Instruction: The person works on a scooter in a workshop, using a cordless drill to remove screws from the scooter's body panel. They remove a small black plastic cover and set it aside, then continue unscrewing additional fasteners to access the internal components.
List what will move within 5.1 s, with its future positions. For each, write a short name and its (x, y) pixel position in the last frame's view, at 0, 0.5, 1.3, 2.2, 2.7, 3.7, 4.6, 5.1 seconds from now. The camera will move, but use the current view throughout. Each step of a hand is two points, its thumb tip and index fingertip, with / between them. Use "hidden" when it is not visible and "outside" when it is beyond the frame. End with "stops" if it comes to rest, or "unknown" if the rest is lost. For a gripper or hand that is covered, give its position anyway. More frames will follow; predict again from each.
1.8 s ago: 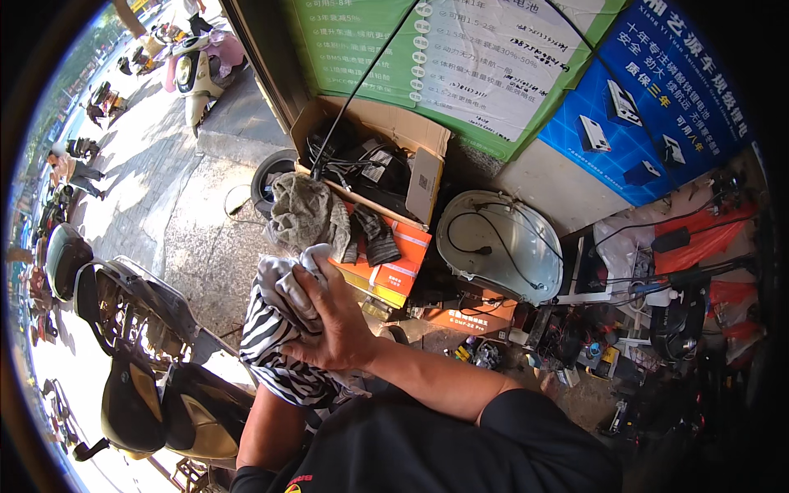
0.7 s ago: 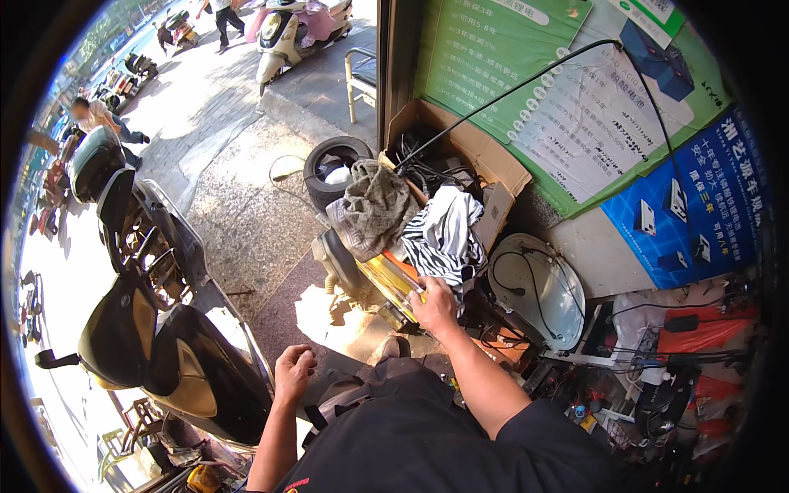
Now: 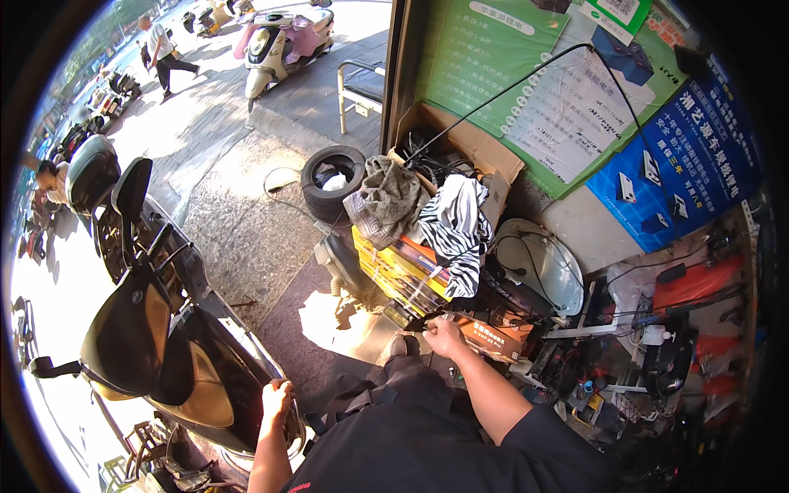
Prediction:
left hand: (289, 384)/(293, 384) (295, 402)/(299, 404) (317, 421)/(317, 426) (320, 421)/(321, 421) (302, 434)/(304, 434) (299, 447)/(301, 446) outside outside
right hand: (423, 333)/(430, 326) (432, 341)/(436, 341) (400, 307)/(403, 307) (398, 307)/(401, 307) (377, 327)/(382, 323) (356, 324)/(361, 319) (312, 402)/(317, 398) (286, 439)/(287, 428)

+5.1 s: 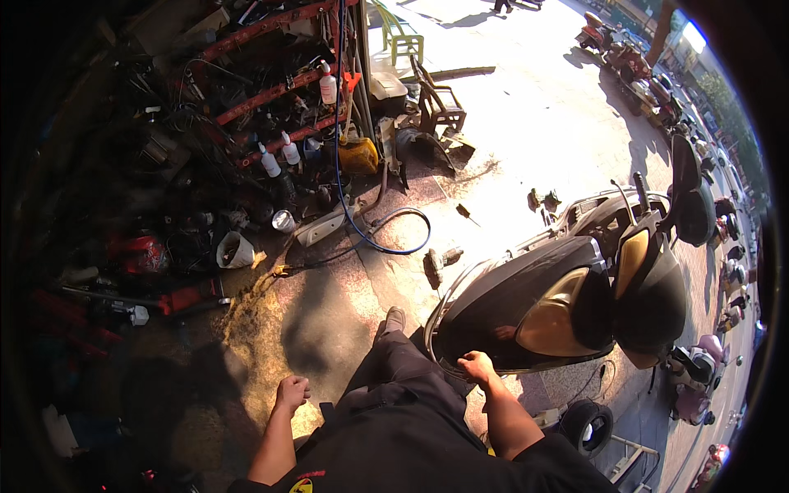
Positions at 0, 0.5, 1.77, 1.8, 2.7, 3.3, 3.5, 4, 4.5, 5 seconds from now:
left hand: (305, 378)/(307, 381) (294, 309)/(296, 314) (339, 184)/(339, 186) (340, 182)/(340, 185) (419, 156)/(416, 161) (442, 139)/(437, 143) (451, 123)/(449, 126) (480, 114)/(477, 117) (534, 126)/(528, 128) (545, 160)/(539, 162)
right hand: (457, 361)/(461, 360) (449, 289)/(454, 291) (446, 293)/(445, 299) (449, 289)/(448, 295) (470, 295)/(465, 300) (504, 250)/(500, 258) (517, 232)/(513, 240) (519, 225)/(512, 231) (550, 205)/(547, 211) (548, 192)/(545, 196)

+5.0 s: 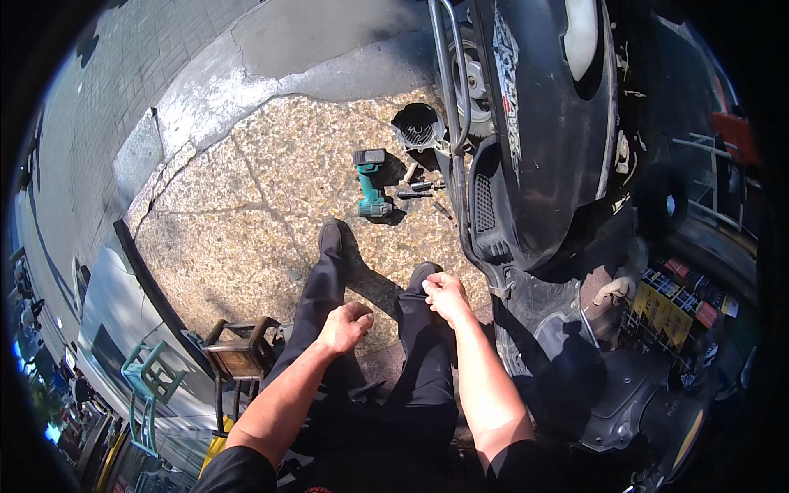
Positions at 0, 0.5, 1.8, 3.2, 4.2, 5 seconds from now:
green cordless impact drill: (371, 185) (371, 185) (378, 185) (556, 370) (566, 308) (566, 311)
long metal socket bit: (413, 194) (412, 192) (307, 224) (552, 298) (562, 268) (559, 267)
left hand: (369, 317)/(368, 316) (361, 271)/(362, 269) (320, 230)/(325, 232) (547, 286)/(552, 292) (555, 256)/(558, 260) (547, 253)/(549, 265)
right hand: (423, 282)/(426, 280) (403, 199)/(409, 198) (369, 201)/(369, 197) (526, 366)/(527, 356) (546, 309)/(539, 309) (542, 313)/(538, 306)

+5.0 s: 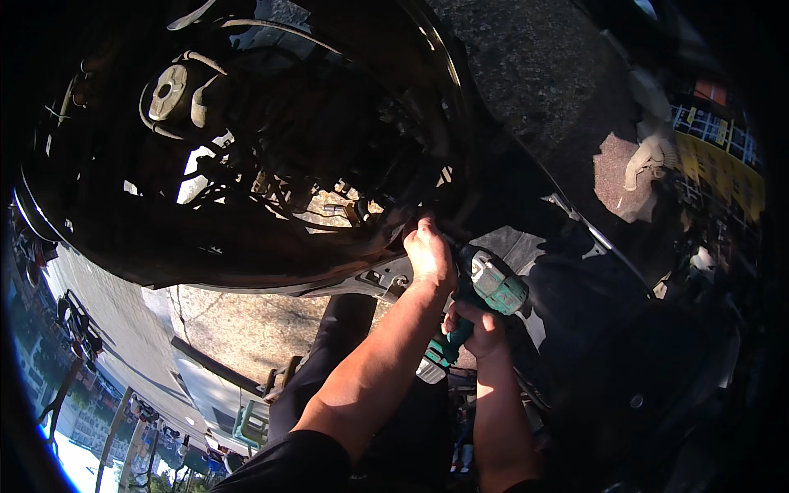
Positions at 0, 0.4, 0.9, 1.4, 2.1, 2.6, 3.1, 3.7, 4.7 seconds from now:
green cordless impact drill: (481, 299) (476, 301) (475, 303) (486, 308) (508, 254) (506, 259) (495, 268) (487, 250) (483, 272)
long metal socket bit: (436, 235) (433, 236) (431, 234) (435, 233) hidden hidden (466, 201) (460, 192) (459, 208)
left hand: (424, 212)/(441, 226) (420, 212)/(435, 215) (412, 216)/(429, 212) (431, 220)/(448, 221) (460, 160)/(470, 166) (454, 162)/(467, 170) (456, 176)/(468, 182) (450, 172)/(457, 179) (445, 188)/(460, 192)
right hand: (457, 305)/(453, 292) (449, 307)/(450, 294) (445, 310)/(449, 295) (459, 314)/(458, 299) (478, 267)/(472, 265) (479, 262)/(474, 273) (471, 270)/(467, 261) (467, 251)/(466, 244) (466, 273)/(463, 267)

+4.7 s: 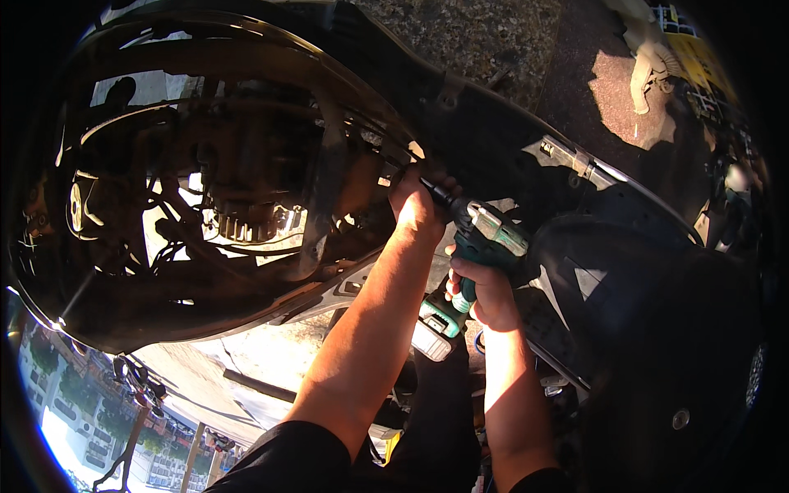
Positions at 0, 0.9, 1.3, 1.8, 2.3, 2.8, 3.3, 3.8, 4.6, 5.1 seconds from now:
green cordless impact drill: (478, 256) (451, 281) (448, 283) (453, 282) (454, 287) (455, 313) (399, 392) (386, 407) (392, 408) (392, 414)
long metal socket bit: (430, 187) (404, 227) (405, 228) (409, 227) (414, 230) (426, 223) (342, 293) (339, 325) (346, 321) (349, 327)
left hand: (411, 169)/(431, 168) (388, 207)/(391, 198) (388, 208)/(372, 193) (386, 203)/(375, 194) (391, 207)/(396, 199) (430, 230)/(438, 237) (354, 306)/(370, 297) (347, 339)/(367, 325) (356, 336)/(375, 321) (356, 343)/(376, 329)
right hand: (454, 263)/(451, 256) (428, 295)/(425, 282) (420, 293)/(421, 287) (431, 294)/(429, 286) (431, 299)/(429, 288) (434, 321)/(426, 307) (429, 325)/(431, 284) (340, 187)/(358, 150) (343, 196)/(356, 150) (347, 206)/(353, 179)

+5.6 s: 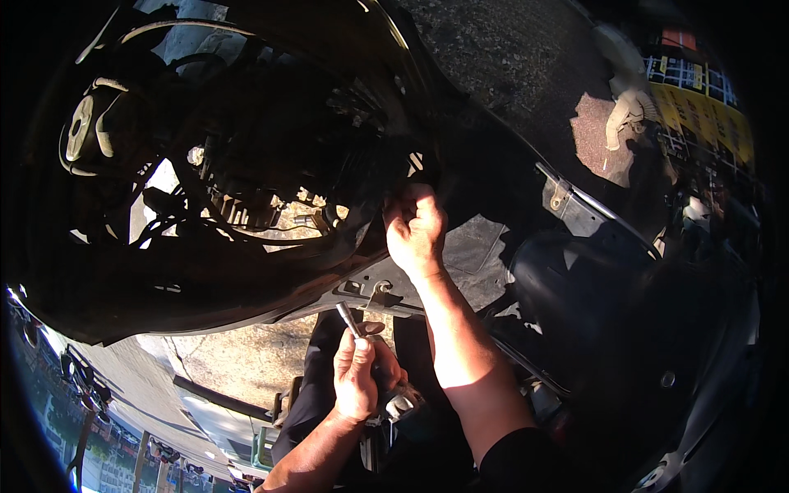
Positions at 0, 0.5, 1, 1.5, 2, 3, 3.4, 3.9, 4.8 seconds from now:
green cordless impact drill: (399, 401) (403, 386) (403, 384) (404, 395) (408, 399) (398, 398) (397, 398) (395, 399) (398, 405)
right hand: (400, 196)/(400, 186) (396, 156)/(393, 155) (397, 152)/(395, 156) (502, 298)/(501, 301) (408, 227)/(411, 221) (388, 200)/(378, 195) (400, 203)/(393, 200) (500, 294)/(499, 292) (396, 131)/(393, 131)

